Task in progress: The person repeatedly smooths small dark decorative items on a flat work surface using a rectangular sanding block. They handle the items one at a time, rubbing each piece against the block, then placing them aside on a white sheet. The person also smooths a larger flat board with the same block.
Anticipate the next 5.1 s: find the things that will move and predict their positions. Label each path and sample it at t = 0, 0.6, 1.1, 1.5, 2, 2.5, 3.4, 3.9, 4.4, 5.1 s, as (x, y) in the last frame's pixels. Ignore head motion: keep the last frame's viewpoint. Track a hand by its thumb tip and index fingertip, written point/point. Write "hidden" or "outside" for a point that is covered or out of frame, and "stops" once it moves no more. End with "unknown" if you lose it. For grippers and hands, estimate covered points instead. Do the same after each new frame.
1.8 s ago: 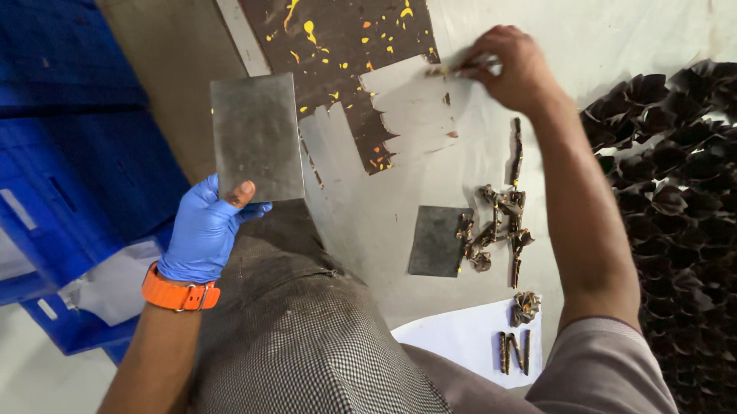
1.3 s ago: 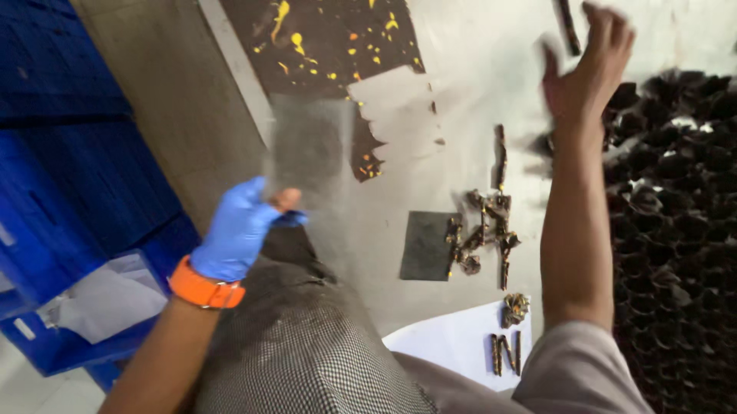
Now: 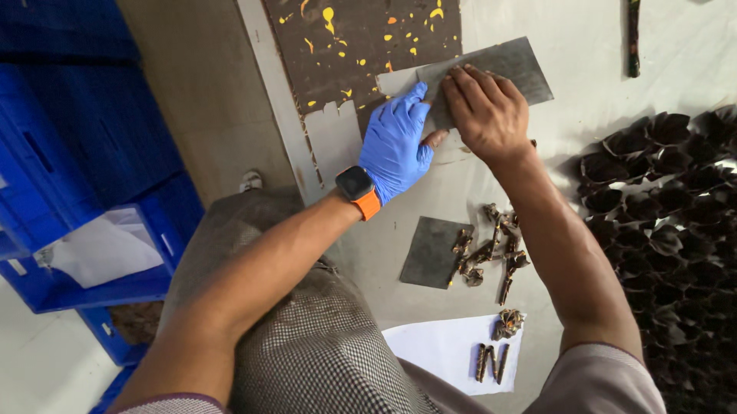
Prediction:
large rectangular metal scraper: (484, 83) (434, 72) (448, 90) (509, 127) (521, 138) (537, 147) (457, 58) (429, 50) (418, 89) (316, 160)
speckled chocolate roll: hidden (414, 39) (423, 58) (429, 72) (428, 47) (448, 99) (402, 129) stops
ragged speckled chocolate roll: hidden hidden hidden hidden hidden hidden hidden (415, 26) (397, 65) (327, 133)
left hand: (441, 135)/(426, 98) (391, 128)/(378, 92) (387, 89)/(394, 68) (408, 135)/(394, 77) (422, 80)/(398, 35) (421, 106)/(410, 100) (416, 111)/(399, 77) (384, 103)/(370, 73) (386, 110)/(365, 53) (283, 133)/(275, 137)
right hand: (453, 98)/(447, 75) (401, 80)/(398, 63) (411, 88)/(410, 74) (482, 118)/(481, 107) (500, 138)/(498, 115) (517, 141)/(518, 119) (413, 80)/(423, 52) (393, 60)/(390, 44) (395, 131)/(394, 115) (338, 238)/(376, 235)

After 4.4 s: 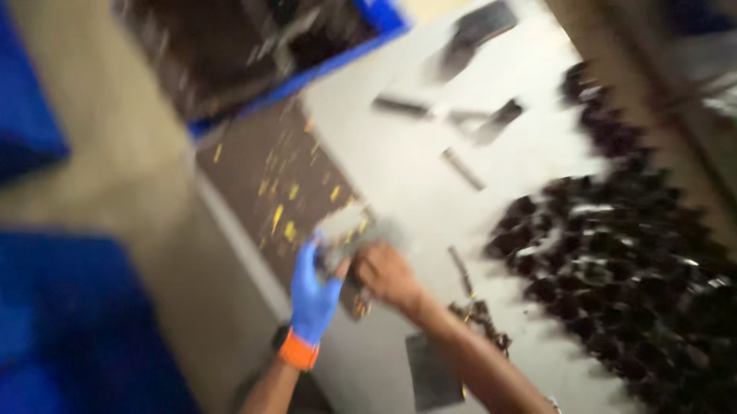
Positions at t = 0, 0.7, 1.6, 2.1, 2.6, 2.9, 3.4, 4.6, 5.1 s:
large rectangular metal scraper: (363, 244) (312, 321) (295, 398) (321, 398) (356, 351) (422, 274) (382, 207) (351, 208) (366, 223)
small dark metal scraper: (435, 370) (435, 370) (384, 390) (335, 400) (415, 386) stops
ragged speckled chocolate roll: (346, 236) (314, 290) (331, 378) (381, 386) (438, 394) stops
speckled chocolate roll: hidden hidden hidden hidden hidden hidden hidden (334, 195) (356, 212)
left hand: (346, 264)/(321, 237) (282, 309)/(277, 315) (303, 369)/(308, 366) (327, 374)/(330, 371) (339, 370)/(346, 361) (312, 290)/(304, 272) (380, 252)/(359, 231) (343, 249)/(325, 229) (335, 226)/(336, 217)
right hand: (361, 276)/(355, 265) (350, 385)/(379, 365) outside/(397, 407) (333, 413)/(353, 403) (348, 365)/(366, 346) (433, 269)/(437, 257) (367, 225)/(357, 212) (335, 217)/(328, 209) (356, 234)/(347, 224)

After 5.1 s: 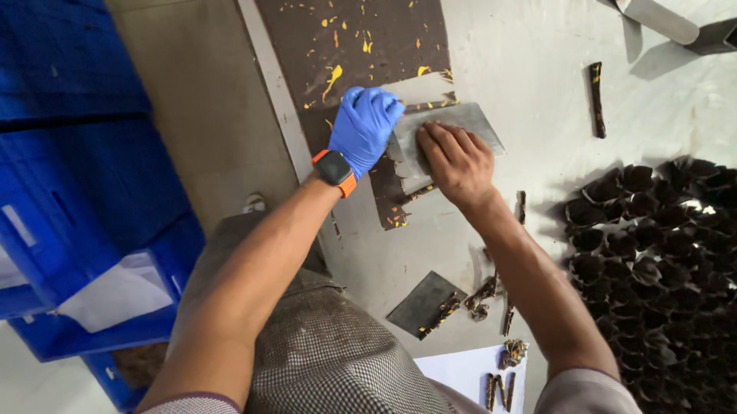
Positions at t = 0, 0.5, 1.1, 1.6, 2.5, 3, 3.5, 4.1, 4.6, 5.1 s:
large rectangular metal scraper: (447, 136) (461, 102) (435, 92) (428, 84) (426, 274) (381, 314) (394, 329) (324, 274) (323, 272) (327, 267)
small dark metal scraper: (426, 305) (426, 305) (426, 305) (426, 305) (426, 305) (426, 305) (426, 305) (401, 298) (402, 296) (394, 292)
ragged speckled chocolate roll: (440, 315) (440, 315) (440, 315) (440, 315) (440, 315) (440, 315) (432, 312) (422, 309) (422, 308) hidden
speckled chocolate roll: (428, 106) hidden hidden hidden (383, 110) stops
short chocolate roll: hidden hidden hidden (411, 62) (397, 189) (391, 243) (439, 267) stops
left hand: (396, 115)/(401, 103) (412, 149)/(396, 110) (398, 148)/(386, 120) (391, 133)/(377, 102) (411, 248)/(425, 234) (383, 251)/(386, 245) (407, 309)/(402, 278) (314, 257)/(331, 236) (315, 251)/(327, 236) (319, 247)/(329, 233)
right hand: (427, 143)/(423, 129) (439, 108)/(433, 94) (412, 97)/(407, 87) (402, 93)/(397, 79) (422, 271)/(438, 263) (382, 309)/(400, 303) (405, 341)/(415, 340) (381, 285)/(443, 314) (372, 288)/(445, 316) (357, 298)/(423, 304)

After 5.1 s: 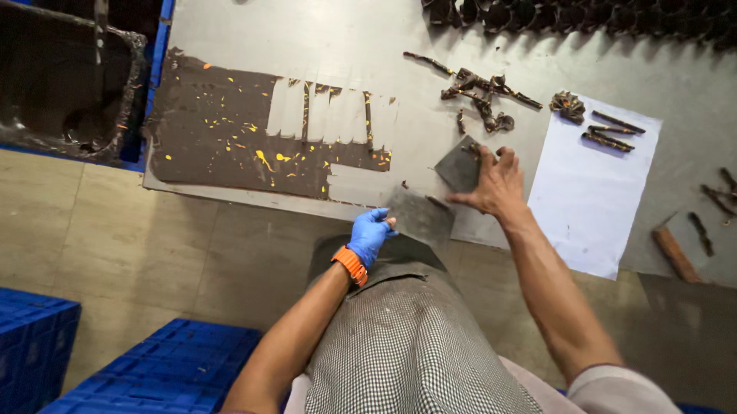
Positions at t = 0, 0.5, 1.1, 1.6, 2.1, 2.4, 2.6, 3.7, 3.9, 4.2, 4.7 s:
large rectangular metal scraper: (419, 216) (428, 208) (402, 225) (376, 131) (312, 49) (306, 44) (306, 43) (283, 57) (296, 56) (313, 39) (308, 20)
small dark metal scraper: (463, 167) (416, 216) (427, 184) (466, 150) stops
speckled chocolate roll: hidden hidden hidden hidden hidden hidden hidden (200, 35) (233, 38) (231, 36) (235, 30)
left hand: (398, 213)/(393, 203) (403, 201)/(403, 196) (377, 222)/(376, 223) (337, 153)/(334, 146) (332, 103)/(298, 103) (340, 83)/(308, 87) (335, 82)/(310, 88) (291, 103)/(266, 92) (284, 101)/(275, 97) (294, 103)/(285, 106) (285, 86)/(272, 84)
right hand: (453, 199)/(480, 141) (421, 215)/(423, 188) (427, 186)/(437, 163) (369, 121)/(365, 112) (322, 66)/(298, 73) (312, 71)/(293, 71) (306, 73)/(292, 63) (280, 79)/(269, 76) (297, 77)/(284, 76) (307, 61)/(299, 58) (303, 39)/(291, 35)

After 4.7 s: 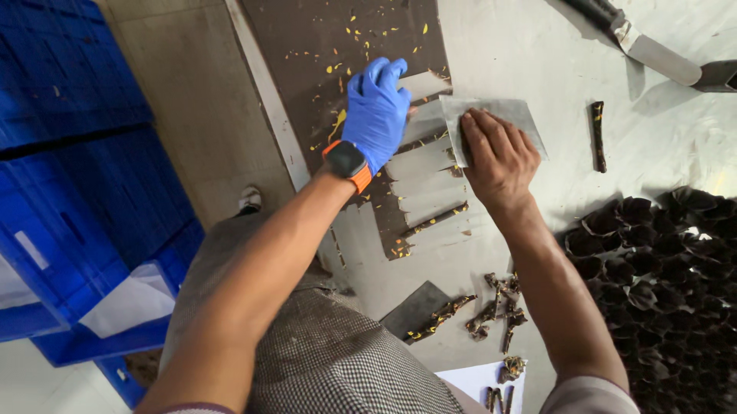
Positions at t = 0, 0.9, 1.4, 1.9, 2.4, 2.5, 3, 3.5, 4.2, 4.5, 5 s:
large rectangular metal scraper: (493, 131) (447, 93) (427, 74) (452, 125) (510, 138) (510, 138) (483, 100) (454, 64) (415, 49) (429, 79) (482, 108)
speckled chocolate roll: (428, 99) (411, 117) (402, 127) stops
speckled chocolate roll: hidden hidden (402, 38) (418, 75) (416, 66) (415, 61) (407, 99) (403, 107) (396, 121) stops
thin speckled chocolate roll: hidden hidden hidden hidden hidden hidden hidden hidden outside (390, 17) (411, 55)
left hand: (408, 100)/(404, 80) (411, 143)/(395, 120) (381, 128)/(372, 91) (385, 94)/(384, 85) (411, 114)/(381, 50) (406, 97)/(378, 38) (383, 123)/(379, 113) (414, 117)/(396, 82) (377, 99)/(361, 65) (364, 86)/(373, 54) (392, 80)/(380, 58)
right hand: (467, 128)/(466, 114) (403, 117)/(412, 91) (394, 87)/(391, 67) (423, 127)/(423, 116) (480, 131)/(479, 118) (486, 135)/(482, 117) (448, 105)/(449, 88) (410, 90)/(416, 61) (371, 72)/(377, 45) (398, 85)/(395, 64) (450, 104)/(451, 89)

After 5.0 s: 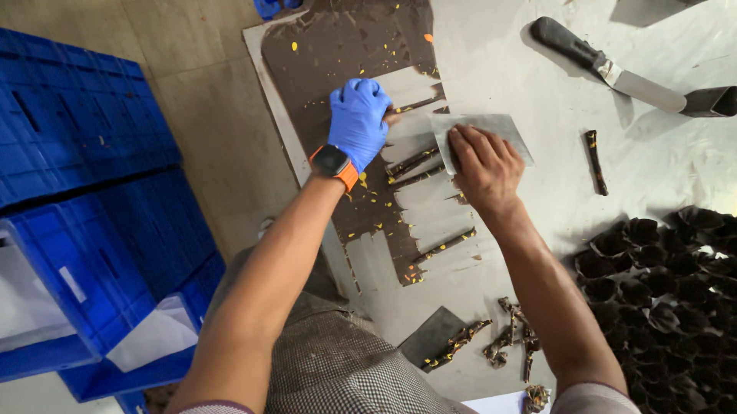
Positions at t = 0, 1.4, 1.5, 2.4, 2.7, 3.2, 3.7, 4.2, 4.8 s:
large rectangular metal scraper: (483, 143) (416, 73) (420, 79) (449, 62) (425, 66) (412, 53) (441, 106) (476, 83) (428, 46)
thin speckled chocolate roll: (415, 105) (399, 128) stops
speckled chocolate roll: hidden (393, 44) (398, 45) hidden hidden (391, 101) (391, 101) (391, 101) hidden
speckled chocolate roll: hidden hidden hidden hidden hidden (391, 26) (414, 80) (406, 96) (403, 101)
left hand: (400, 120)/(388, 102) (381, 122)/(368, 82) (372, 121)/(370, 83) (420, 111)/(398, 74) (389, 116)/(379, 86) (372, 99)/(364, 62) (384, 91)/(392, 74) (379, 114)/(374, 98) (393, 99)/(386, 57)
right hand: (453, 140)/(453, 128) (387, 86)/(383, 64) (391, 86)/(387, 66) (420, 81)/(414, 60) (390, 89)/(390, 66) (380, 65)/(376, 43) (412, 116)/(409, 101) (442, 86)/(442, 72) (387, 76)/(393, 45)

